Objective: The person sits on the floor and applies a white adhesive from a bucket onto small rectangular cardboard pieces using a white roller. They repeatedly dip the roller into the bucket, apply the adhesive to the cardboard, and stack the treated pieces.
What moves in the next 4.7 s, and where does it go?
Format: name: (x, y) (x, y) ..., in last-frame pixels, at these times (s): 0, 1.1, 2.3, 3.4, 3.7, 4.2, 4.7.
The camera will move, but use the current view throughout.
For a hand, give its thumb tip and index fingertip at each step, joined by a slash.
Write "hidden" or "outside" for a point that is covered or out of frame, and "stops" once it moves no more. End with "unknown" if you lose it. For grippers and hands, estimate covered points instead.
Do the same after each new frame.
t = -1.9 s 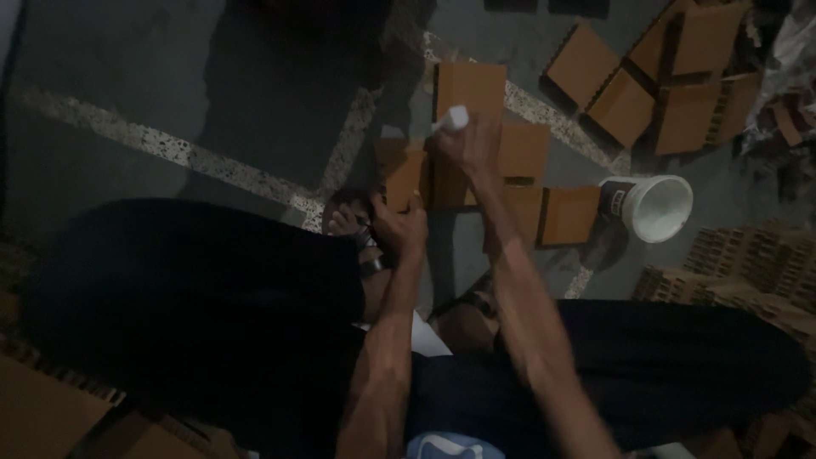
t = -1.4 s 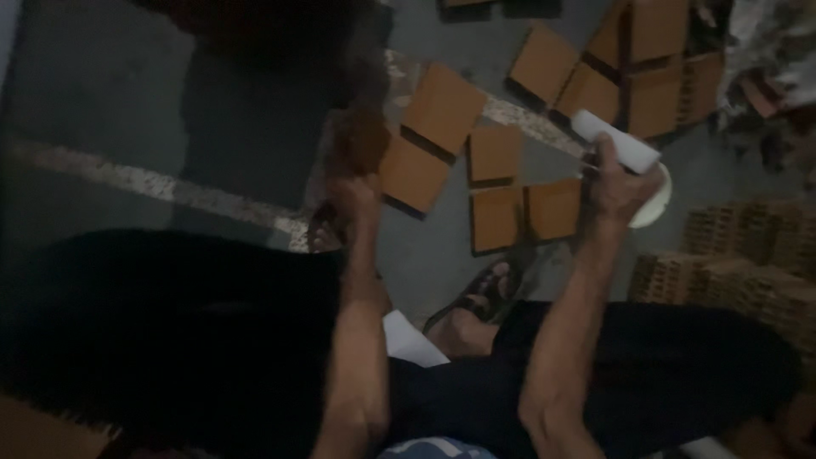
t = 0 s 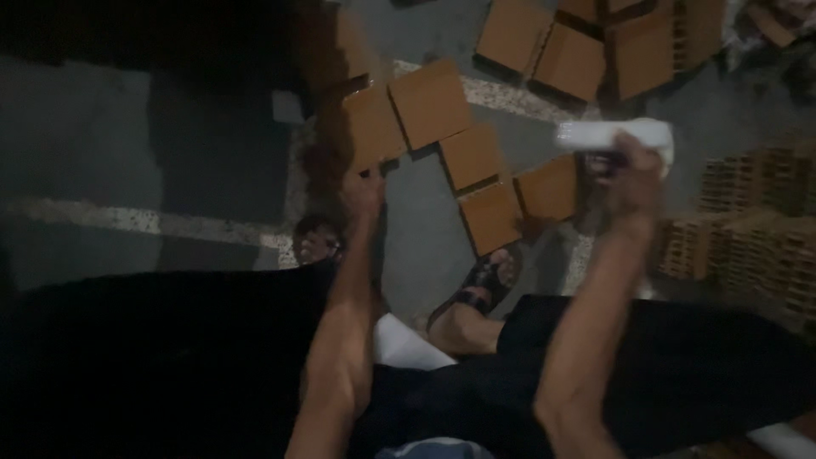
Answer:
white glue bottle: (615, 136) (403, 93) (441, 155) outside (631, 222) (614, 223) (614, 223)
left hand: (376, 158)/(363, 162) (378, 161)/(368, 167) (373, 160)/(368, 167) (369, 161)/(357, 172) (370, 158)/(353, 174) (362, 168)/(344, 175) (363, 170)/(346, 175)
right hand: (615, 137)/(606, 139) (389, 98)/(404, 92) (437, 159)/(447, 157) outside (623, 233)/(625, 228) (724, 242)/(717, 233) (597, 108)/(607, 85)

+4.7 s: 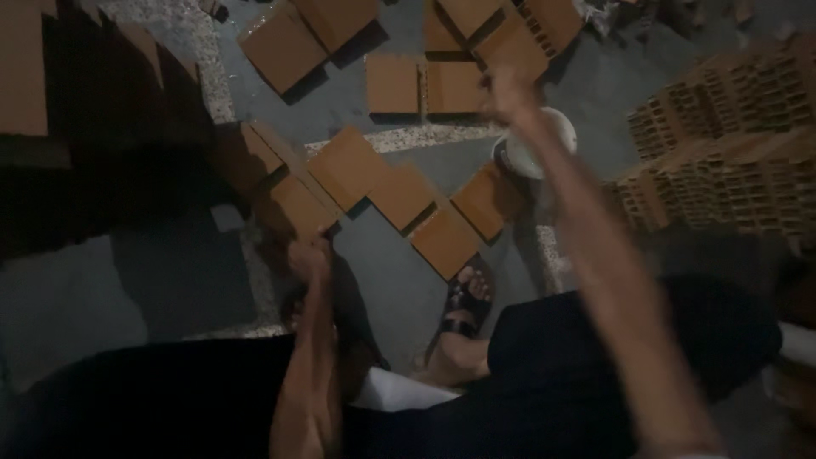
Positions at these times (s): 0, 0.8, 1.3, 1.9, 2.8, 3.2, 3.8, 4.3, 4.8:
three-panel honeycomb cardboard piece: (513, 36) (519, 31) (535, 27) (345, 220) (382, 211) (382, 220) (364, 233) (372, 259) (372, 254)
left hand: (317, 238)/(306, 247) (320, 232)/(300, 240) (327, 206)/(302, 207) (348, 231)/(342, 208) (344, 239)/(312, 199) (347, 246)/(322, 201) (307, 210)/(302, 188) (357, 247)/(343, 220) (353, 244)/(349, 214)
right hand: (490, 111)/(491, 88) (500, 78)/(556, 7) (516, 46)/outside (436, 222)/(446, 148) (436, 252)/(440, 221) (447, 267)/(443, 254) (416, 272)/(414, 253) (398, 277)/(402, 253) (395, 265)/(400, 244)

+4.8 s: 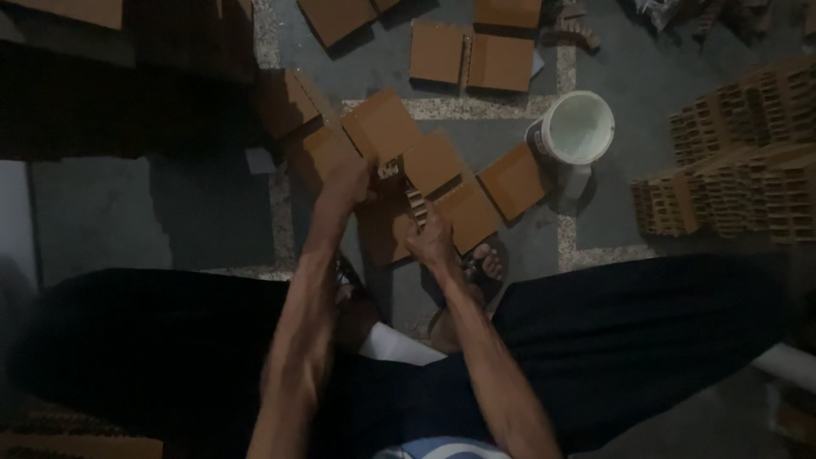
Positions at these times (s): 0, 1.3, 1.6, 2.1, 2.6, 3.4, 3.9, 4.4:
three-panel honeycomb cardboard piece: (393, 204) (402, 219) (400, 218) (411, 212) (414, 210) (403, 231) stops
left hand: (374, 194)/(374, 164) (395, 211)/(406, 186) (415, 206)/(409, 181) (421, 201)/(406, 152) (418, 202)/(403, 152) (419, 192)/(414, 164) (419, 183)/(415, 175) (409, 174)/(416, 174)
right hand: (414, 218)/(421, 198) (418, 216)/(418, 199) (409, 218)/(410, 194) (524, 232)/(528, 240) (513, 235)/(526, 241) (433, 182)/(438, 160) (437, 180)/(445, 158) (453, 179)/(470, 154)

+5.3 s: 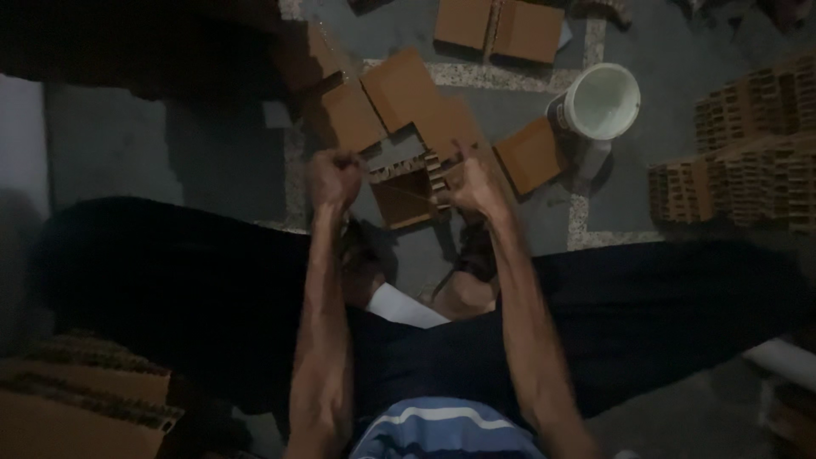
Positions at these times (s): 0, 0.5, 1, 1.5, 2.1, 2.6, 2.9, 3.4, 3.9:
three-panel honeycomb cardboard piece: (408, 191) (401, 183) (415, 187) (419, 185) (413, 106) (432, 123) (442, 127) stops
thin rubber band: (402, 190) (397, 188) hidden hidden hidden (440, 108) (448, 113) (451, 122) (448, 116)
left hand: (354, 158)/(359, 154) (353, 182)/(346, 173) (436, 162)/(372, 117) (434, 162)/(382, 118) (462, 152)/(432, 119) (403, 108)/(394, 93) (409, 103)/(406, 94) (416, 111)/(411, 100) (414, 109)/(413, 99)
right hand: (432, 200)/(453, 138) (428, 193)/(438, 158) (445, 229)/(453, 184) (427, 210)/(445, 183) (430, 164)/(445, 153) (464, 191)/(535, 67) (433, 222)/(512, 59) (426, 218)/(505, 75) (447, 229)/(516, 65)

